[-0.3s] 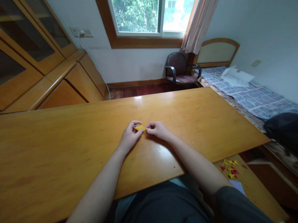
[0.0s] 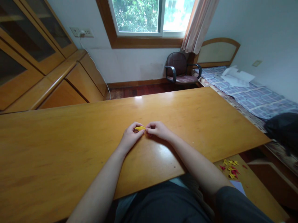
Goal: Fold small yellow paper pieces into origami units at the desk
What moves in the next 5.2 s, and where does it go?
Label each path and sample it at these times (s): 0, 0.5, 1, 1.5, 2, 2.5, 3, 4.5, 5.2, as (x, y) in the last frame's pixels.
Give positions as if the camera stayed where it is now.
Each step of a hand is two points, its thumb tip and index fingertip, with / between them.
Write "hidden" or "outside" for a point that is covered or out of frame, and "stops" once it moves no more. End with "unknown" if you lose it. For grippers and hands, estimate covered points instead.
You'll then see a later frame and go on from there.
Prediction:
left hand: (144, 130)/(143, 128) (144, 129)/(140, 126) (144, 128)/(140, 125) (145, 128)/(141, 125) (144, 126)/(141, 128) (144, 126)/(141, 127) (146, 130)/(145, 133) (144, 126)/(140, 127) (142, 125)/(139, 123)
right hand: (146, 131)/(146, 133) (145, 130)/(146, 130) (146, 128)/(148, 128) (145, 127)/(145, 129) (145, 127)/(146, 129) (146, 125)/(148, 130) (146, 127)/(148, 130) (145, 127)/(147, 132) (145, 129)/(145, 125)

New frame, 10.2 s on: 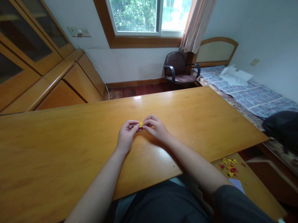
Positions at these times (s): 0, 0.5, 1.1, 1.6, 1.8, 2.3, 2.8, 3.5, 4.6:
left hand: (140, 125)/(138, 124) (142, 126)/(139, 124) (141, 125)/(138, 123) (143, 127)/(142, 126) (145, 127)/(145, 128) stops
right hand: (144, 127)/(144, 128) (143, 126)/(145, 126) (145, 125)/(146, 123) stops

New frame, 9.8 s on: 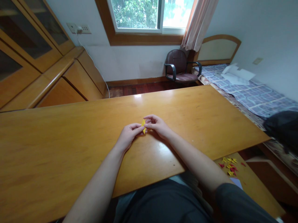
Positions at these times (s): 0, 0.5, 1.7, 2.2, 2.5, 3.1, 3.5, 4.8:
left hand: (146, 128)/(146, 129) (146, 129)/(145, 131) (146, 129)/(146, 132) (147, 129)/(147, 133) (149, 130)/(148, 133) (144, 126)/(145, 128) (145, 130)/(144, 133) (145, 131)/(143, 134)
right hand: (145, 126)/(145, 119) (145, 127)/(145, 121) (145, 126)/(148, 128) (145, 125)/(148, 128) (145, 126)/(148, 128) (147, 122)/(150, 125) (146, 130)/(148, 131) (151, 131)/(151, 132)

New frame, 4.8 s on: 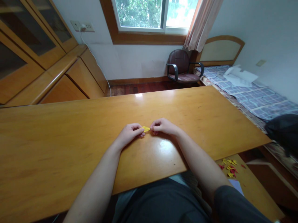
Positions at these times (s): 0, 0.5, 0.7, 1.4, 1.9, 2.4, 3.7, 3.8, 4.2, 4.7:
left hand: (146, 130)/(143, 133) (146, 129)/(144, 132) (146, 128)/(145, 131) (146, 128)/(144, 131) (145, 128)/(145, 129) (144, 126)/(144, 129) (145, 125)/(144, 129) (145, 125)/(145, 129) stops
right hand: (151, 130)/(151, 131) (148, 129)/(150, 131) stops

